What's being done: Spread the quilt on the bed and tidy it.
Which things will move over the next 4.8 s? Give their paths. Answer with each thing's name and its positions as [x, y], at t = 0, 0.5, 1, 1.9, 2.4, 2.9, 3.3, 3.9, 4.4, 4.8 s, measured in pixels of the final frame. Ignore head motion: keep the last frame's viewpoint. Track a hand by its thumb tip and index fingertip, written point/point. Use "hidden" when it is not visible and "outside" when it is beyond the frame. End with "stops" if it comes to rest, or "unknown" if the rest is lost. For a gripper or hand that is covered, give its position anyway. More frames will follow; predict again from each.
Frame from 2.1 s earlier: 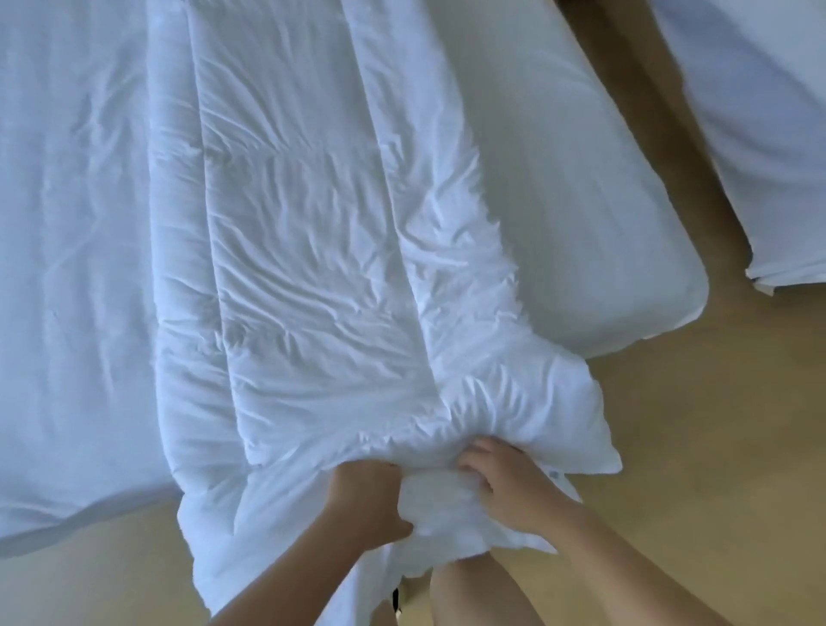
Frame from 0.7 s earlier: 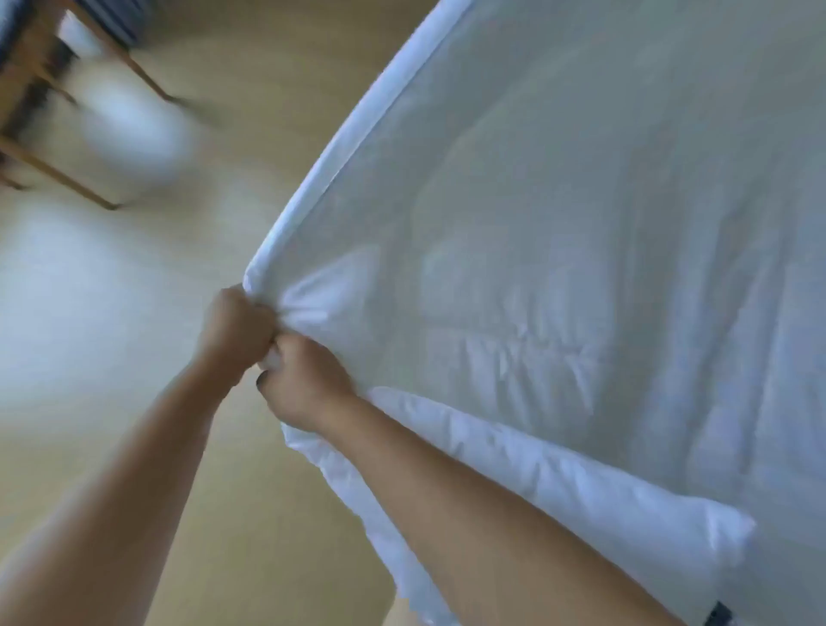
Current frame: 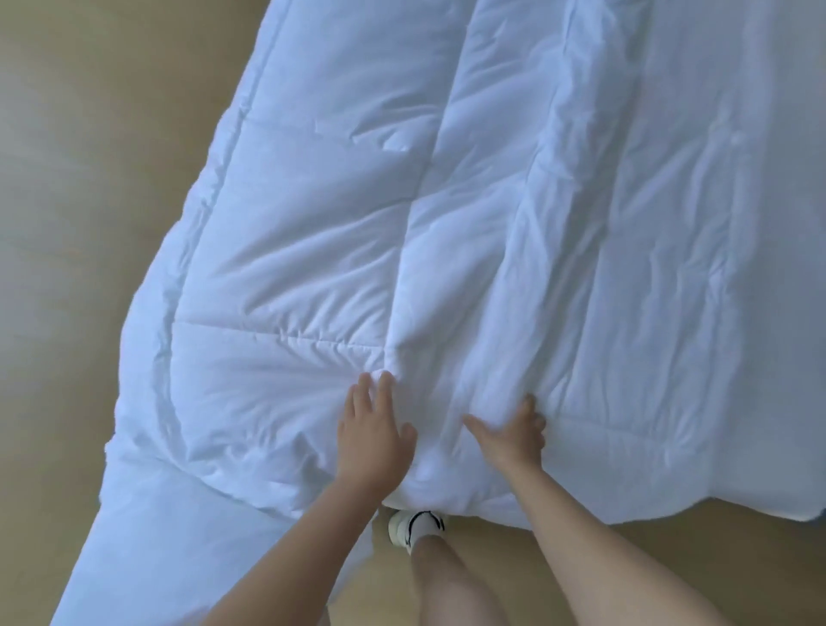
white quilted comforter: [426, 278] [592, 327] outside [525, 246] [525, 246] [525, 246] [532, 173] [604, 168] [653, 209] [662, 150]
left hand: [405, 418]/[384, 366] [693, 425]/[607, 371] outside outside outside outside outside outside outside outside/[823, 11]
right hand: [465, 416]/[529, 400] [662, 450]/[639, 430] outside outside outside outside outside outside outside outside

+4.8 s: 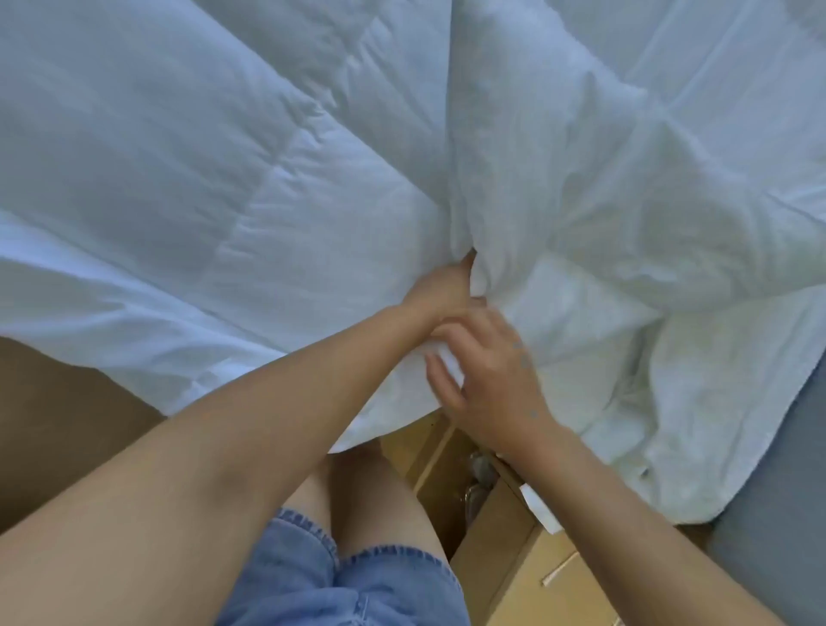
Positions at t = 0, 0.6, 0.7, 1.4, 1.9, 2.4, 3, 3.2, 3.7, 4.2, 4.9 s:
white quilted comforter: [348, 181] [463, 199] [495, 206] [569, 262] [521, 153] [368, 59] outside stops
white duvet cover: [716, 394] [716, 394] [716, 394] [716, 394] [716, 394] [716, 394] [716, 394] [706, 360] [722, 370] outside outside
left hand: [486, 295]/[490, 251] [585, 424]/[586, 346] [614, 455]/[600, 362] [695, 450]/[648, 379] [647, 320]/[621, 314] [520, 249]/[508, 178] [601, 348]/[617, 313] [650, 359]/[634, 331] [776, 391]/[753, 394] outside outside
right hand: [427, 351]/[432, 340] [481, 513]/[487, 468] [524, 517]/[513, 485] [677, 470]/[677, 457] [598, 374]/[613, 332] [512, 317]/[540, 287] [624, 353]/[634, 353] [643, 402]/[653, 397] [801, 459]/[784, 469] outside outside

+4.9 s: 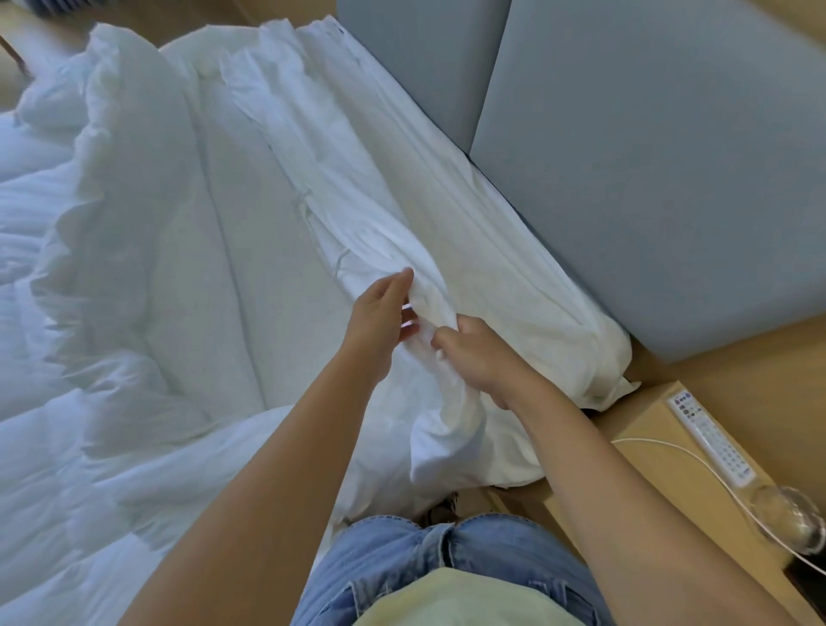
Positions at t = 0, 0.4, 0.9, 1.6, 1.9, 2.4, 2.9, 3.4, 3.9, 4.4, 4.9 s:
white duvet cover: [426, 252] [420, 253] [415, 253] [407, 251] [405, 251] [407, 255] stops
left hand: [409, 273]/[420, 283] [407, 312]/[394, 337] [360, 331]/[380, 346] [350, 312]/[355, 304] [359, 313]/[372, 315] [345, 324]/[357, 330] [320, 314]/[335, 321] [345, 345]/[354, 355] [347, 324]/[347, 349] [351, 312]/[364, 320] [380, 357]/[385, 377]
right hand: [433, 332]/[421, 338] [418, 297]/[422, 296] [400, 306]/[397, 311] [413, 294]/[395, 286] [375, 314]/[382, 315] [361, 323]/[370, 323] [359, 289]/[349, 289] [394, 297]/[380, 295] [306, 389]/[293, 372] [398, 316]/[407, 341] [400, 293]/[396, 308]

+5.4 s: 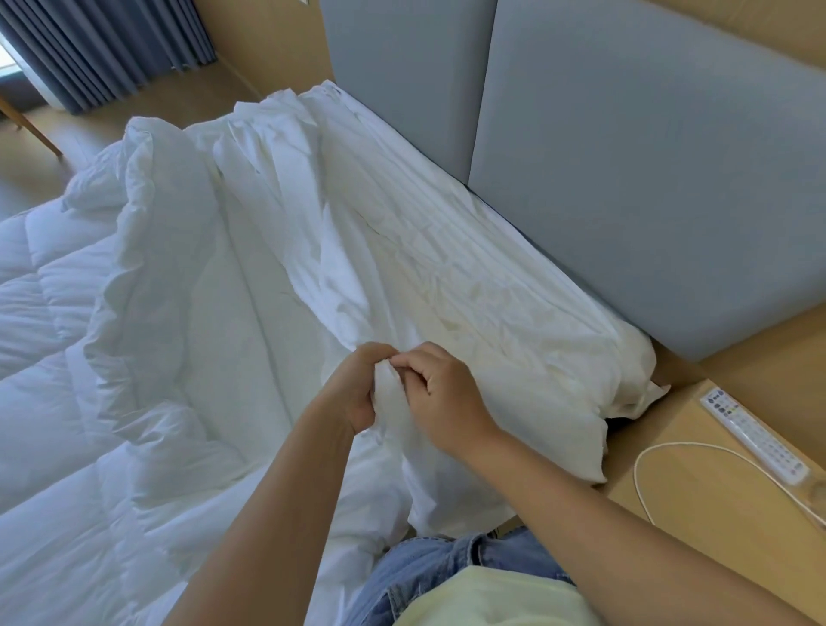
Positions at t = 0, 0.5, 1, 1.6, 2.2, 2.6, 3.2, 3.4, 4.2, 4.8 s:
left hand: [404, 359]/[413, 372] [400, 354]/[428, 372] [402, 320]/[442, 349] [376, 349]/[373, 352] [387, 354]/[389, 367] [394, 357]/[409, 358] [364, 376]/[370, 365] [384, 384]/[387, 390] [328, 308]/[376, 357] [375, 352]/[387, 360]
right hand: [400, 365]/[384, 363] [408, 385]/[408, 358] [422, 349]/[420, 364] [423, 379]/[418, 356] [383, 376]/[373, 380] [413, 383]/[403, 379] [374, 397]/[355, 365] [366, 441]/[364, 402] [338, 363]/[341, 376] [408, 381]/[410, 395]

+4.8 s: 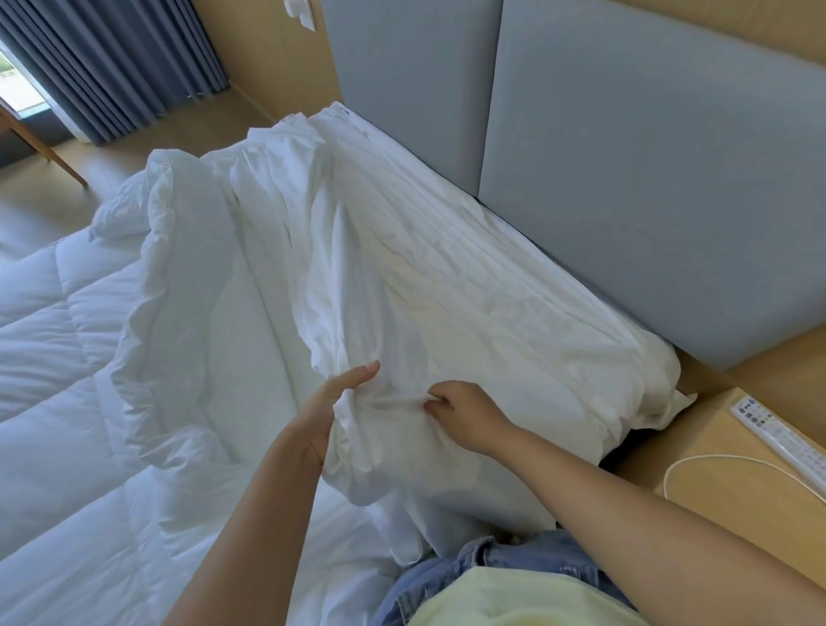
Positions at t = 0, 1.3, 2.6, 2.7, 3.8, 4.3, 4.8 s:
white duvet cover: [426, 323] [421, 309] [444, 290] [447, 291] [458, 300] [450, 308] [450, 310]
left hand: [394, 377]/[405, 383] [414, 367]/[421, 380] [397, 319]/[418, 352] [365, 305]/[417, 335] [419, 315]/[461, 342] [446, 358]/[451, 371] [422, 357]/[442, 368]
right hand: [426, 401]/[429, 416] [435, 377]/[433, 396] [439, 317]/[423, 309] [392, 328]/[374, 326] [423, 338]/[422, 356] [460, 368]/[450, 345] [435, 395]/[424, 359]

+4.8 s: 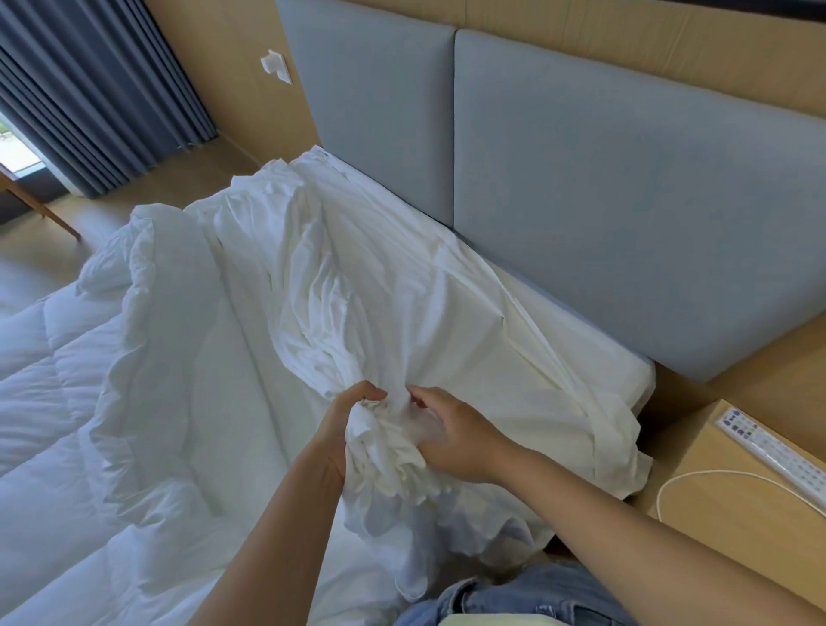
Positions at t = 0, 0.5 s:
left hand: [387, 397]/[407, 408] [434, 435]/[443, 438]
right hand: [402, 435]/[392, 398] [464, 420]/[444, 421]

